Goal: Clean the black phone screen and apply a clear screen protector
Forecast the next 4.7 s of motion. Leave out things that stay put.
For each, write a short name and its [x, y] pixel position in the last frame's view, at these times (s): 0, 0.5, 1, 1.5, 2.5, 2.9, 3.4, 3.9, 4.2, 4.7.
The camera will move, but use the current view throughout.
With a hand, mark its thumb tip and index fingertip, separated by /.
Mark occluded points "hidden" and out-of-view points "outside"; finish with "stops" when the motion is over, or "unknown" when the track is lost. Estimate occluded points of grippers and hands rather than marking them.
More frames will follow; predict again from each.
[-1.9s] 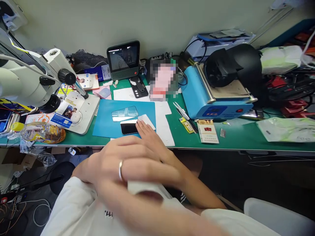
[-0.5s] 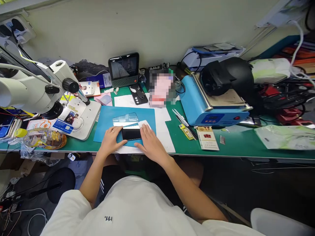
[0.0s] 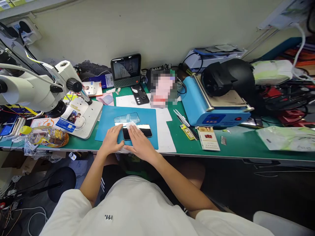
white cleaning wipe: [131, 127] [124, 127] [124, 128] [147, 127] [124, 127] [124, 126] [134, 125] [147, 127] stops
left hand: [121, 140]/[124, 125] [119, 137]/[122, 125] [122, 135]/[123, 126] [126, 139]/[124, 125] [121, 132]/[122, 124] [121, 132]/[123, 124] [121, 133]/[123, 125] [126, 138]/[125, 125] stops
right hand: [123, 147]/[127, 128] [116, 151]/[121, 131] [117, 149]/[121, 130] [137, 146]/[143, 127] [116, 151]/[121, 132] [116, 151]/[121, 132] [127, 143]/[131, 125] [136, 146]/[143, 127] [137, 145]/[145, 126] [134, 149]/[142, 130]

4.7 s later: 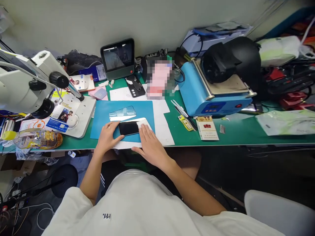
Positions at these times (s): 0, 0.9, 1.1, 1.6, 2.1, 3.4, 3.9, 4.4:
white cleaning wipe: [143, 124] [143, 125] [141, 118] [141, 122] [141, 123] [120, 125] [119, 127] [120, 129]
left hand: [122, 136]/[120, 123] [123, 136]/[120, 121] [123, 135]/[120, 121] [123, 136]/[120, 122] [123, 136]/[119, 121] [111, 133]/[118, 122] stops
right hand: [131, 146]/[138, 126] [129, 144]/[137, 124] [129, 137]/[137, 120] [129, 141]/[137, 124] [131, 144]/[137, 124] [114, 150]/[117, 128] [112, 154]/[116, 130] [114, 156]/[116, 132]

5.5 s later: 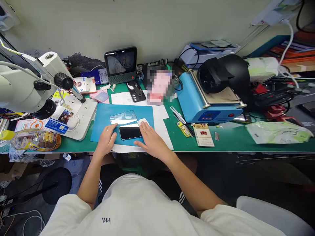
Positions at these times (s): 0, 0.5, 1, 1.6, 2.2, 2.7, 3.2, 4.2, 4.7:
white cleaning wipe: [143, 123] [120, 126] [123, 133] [143, 123] [125, 127] [122, 132] [143, 132] [129, 125] [125, 131]
left hand: [115, 132]/[118, 123] [115, 134]/[116, 122] [116, 131]/[118, 122] [116, 132]/[121, 126] [113, 141]/[119, 129] [113, 139]/[119, 129] [122, 139]/[121, 128] [121, 139]/[120, 126] [117, 136]/[120, 127]
right hand: [133, 143]/[138, 123] [112, 152]/[116, 128] [115, 161]/[119, 138] [135, 141]/[138, 125] [114, 147]/[121, 129] [113, 156]/[118, 135] [134, 151]/[137, 131] [118, 147]/[124, 126] [120, 156]/[122, 135]

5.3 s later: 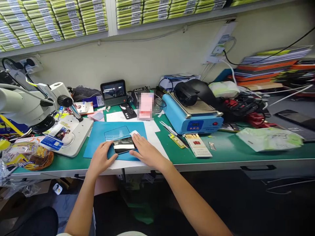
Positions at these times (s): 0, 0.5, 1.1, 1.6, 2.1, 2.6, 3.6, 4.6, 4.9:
white cleaning wipe: [134, 135] [136, 136] [135, 138] [133, 138] [133, 139] [131, 140] [134, 143] [131, 141] [132, 142]
right hand: [129, 153]/[131, 136] [129, 155]/[132, 138] [127, 159]/[129, 142] [127, 156]/[127, 142] [128, 154]/[126, 142] [128, 155]/[127, 145] stops

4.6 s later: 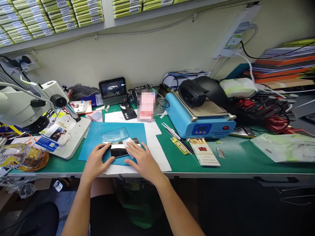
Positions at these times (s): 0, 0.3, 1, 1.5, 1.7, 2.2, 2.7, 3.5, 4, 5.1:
white cleaning wipe: [128, 144] [129, 145] [125, 143] [129, 144] [128, 142] [130, 146] [131, 141] [135, 143] [133, 140] [132, 147]
right hand: [125, 159]/[123, 147] [126, 157]/[123, 149] [122, 162]/[122, 148] [125, 157]/[124, 149] [124, 158]/[124, 147] [126, 157]/[125, 148] [124, 158]/[127, 142] [123, 160]/[129, 144] [122, 161]/[130, 144] [123, 167]/[128, 149]

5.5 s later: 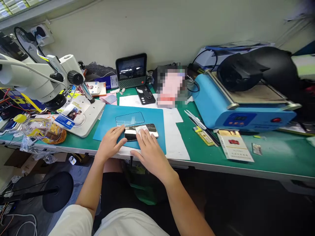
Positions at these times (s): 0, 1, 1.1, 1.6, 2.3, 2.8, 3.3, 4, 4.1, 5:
white cleaning wipe: [142, 131] [140, 128] [136, 126] [129, 134] [132, 136] [149, 140] [151, 142] [158, 137] [157, 138] [127, 138]
left hand: [127, 138]/[126, 126] [148, 144]/[143, 125] [153, 143]/[147, 127] [137, 146]/[131, 126] [140, 142]/[135, 126] [165, 152]/[150, 131] [169, 154]/[152, 131] [169, 152]/[159, 128] [169, 152]/[159, 128] [134, 142]/[129, 129]
right hand: [129, 148]/[136, 132] [147, 129]/[141, 127] [154, 126]/[148, 124] [148, 130]/[149, 120] [161, 127]/[150, 118] [160, 132]/[150, 123] [169, 129]/[153, 124] [159, 128]/[152, 124] [159, 131]/[152, 124] [152, 141]/[151, 123]

